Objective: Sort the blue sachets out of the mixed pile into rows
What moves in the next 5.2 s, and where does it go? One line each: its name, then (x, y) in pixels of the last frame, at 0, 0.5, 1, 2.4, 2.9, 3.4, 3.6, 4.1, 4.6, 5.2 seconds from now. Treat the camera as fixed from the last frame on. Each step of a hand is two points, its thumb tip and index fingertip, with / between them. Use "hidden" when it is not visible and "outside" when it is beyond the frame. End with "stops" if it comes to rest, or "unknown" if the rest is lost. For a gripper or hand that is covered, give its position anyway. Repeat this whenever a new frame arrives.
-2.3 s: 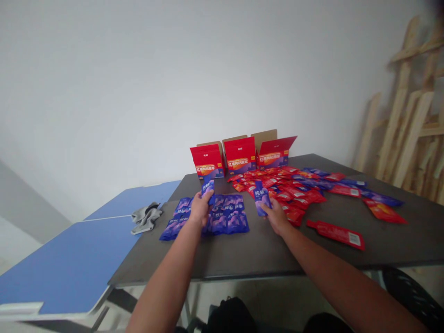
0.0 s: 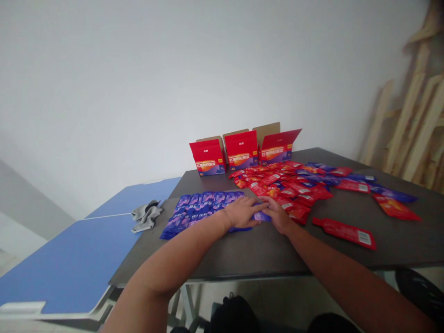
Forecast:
blue sachet: (262, 213) (189, 199) (191, 199) hidden hidden hidden hidden hidden hidden hidden
blue sachet: (396, 195) (396, 195) (396, 195) (396, 195) (380, 190) (338, 182) (318, 179) (266, 211) (270, 214) (270, 213)
left hand: (261, 224)/(269, 206) (194, 198)/(186, 194) (195, 197)/(187, 198) (269, 219)/(273, 222) (270, 221)/(274, 224) (271, 217)/(275, 221) (273, 212)/(277, 217) (270, 208)/(272, 207) stops
right hand: (261, 210)/(259, 199) (263, 207)/(258, 204) (262, 209)/(259, 209) (351, 180)/(351, 183) (376, 195)/(390, 193) unknown

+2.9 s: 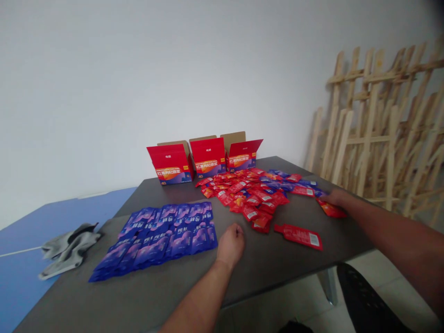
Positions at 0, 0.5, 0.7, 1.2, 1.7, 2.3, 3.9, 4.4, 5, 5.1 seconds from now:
blue sachet: (321, 194) (293, 190) (278, 188) (232, 225) (236, 228) (236, 226) (218, 220) (166, 240) (166, 241) (162, 247)
blue sachet: hidden hidden hidden hidden hidden (272, 180) (255, 222) (253, 221) (250, 223) (246, 224)
left hand: (237, 234)/(241, 236) (238, 229)/(241, 233) (239, 224)/(243, 229) (236, 220)/(238, 218) (240, 224)/(241, 219) (239, 222)/(239, 217) (222, 214)/(218, 210) (177, 225)/(166, 226) (174, 227)/(162, 223) (183, 223)/(175, 218)

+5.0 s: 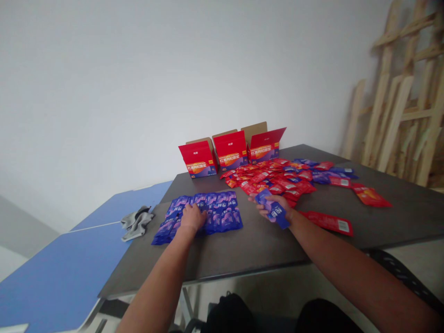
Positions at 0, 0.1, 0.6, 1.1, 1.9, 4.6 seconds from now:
blue sachet: (273, 208) (269, 209) (261, 203) (242, 193) (186, 203) hidden
blue sachet: (321, 177) (321, 177) (321, 177) (321, 177) (321, 177) (261, 212)
left hand: (206, 210)/(196, 207) (212, 207)/(205, 203) (272, 212)/(261, 208) (245, 204)/(240, 204) (192, 203)/(186, 204) (260, 207)/(264, 209)
right hand: (266, 199)/(254, 194) (263, 199)/(252, 195) (258, 198)/(253, 197) (261, 192)/(253, 195) (256, 204)/(250, 198) (277, 200)/(280, 205)

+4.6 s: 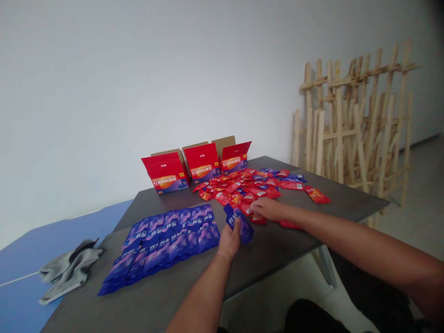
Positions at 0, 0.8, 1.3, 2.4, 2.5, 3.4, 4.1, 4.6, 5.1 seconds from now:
blue sachet: (239, 223) (241, 223) (239, 223) (234, 224) (231, 221) hidden (147, 259) hidden hidden
blue sachet: (297, 178) (285, 170) (279, 166) (229, 200) (230, 200) (233, 206) (230, 207) (223, 211) (224, 210)
left hand: (238, 218)/(241, 219) (241, 219)/(244, 224) (240, 218)/(242, 219) (233, 219)/(234, 214) (230, 215)/(231, 212) unknown

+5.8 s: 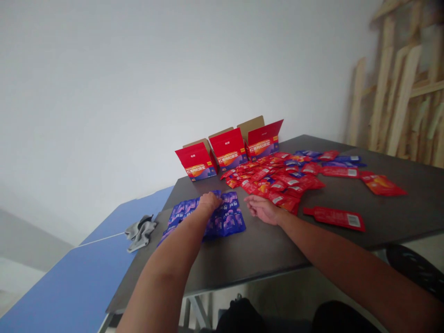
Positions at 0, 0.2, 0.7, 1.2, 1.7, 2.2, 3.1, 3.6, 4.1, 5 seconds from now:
blue sachet: hidden hidden hidden hidden (298, 154) (297, 158) (260, 203) (265, 207) (267, 207) (262, 206)
blue sachet: hidden hidden hidden hidden hidden hidden hidden hidden (301, 162) (282, 166)
left hand: (222, 200)/(215, 199) (223, 199)/(216, 197) (247, 199)/(248, 204) (264, 207)/(263, 217) (271, 212)/(269, 221) (272, 213)/(270, 222) (259, 202)/(261, 200) (265, 206)/(266, 201) (268, 206)/(269, 202) (263, 205)/(262, 199)
right hand: (250, 204)/(246, 200) (250, 204)/(246, 201) (252, 202)/(249, 201) (258, 189)/(259, 192) (290, 160)/(296, 161) (299, 159)/(301, 158) (281, 191)/(281, 190) (296, 179)/(294, 172) (303, 176)/(302, 175) (286, 164)/(294, 159)

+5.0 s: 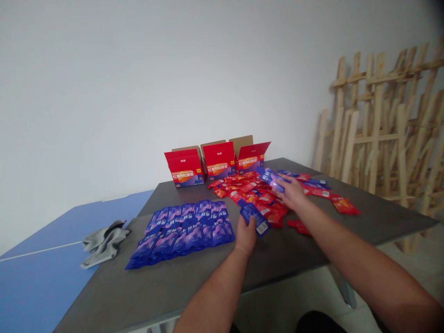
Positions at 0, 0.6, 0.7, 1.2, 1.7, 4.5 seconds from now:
blue sachet: (253, 216) (249, 214) (248, 215) (236, 210) (187, 198) hidden
blue sachet: (272, 180) (244, 199) (243, 200) (248, 207) (239, 207) hidden
left hand: (255, 215)/(252, 209) (250, 215)/(245, 209) (250, 215)/(245, 209) (237, 209)/(239, 203) (191, 202)/(189, 201) unknown
right hand: (276, 179)/(282, 176) (247, 207)/(248, 202) (246, 209)/(247, 203) (242, 210)/(245, 204) (242, 209)/(244, 204) (242, 218)/(237, 209)

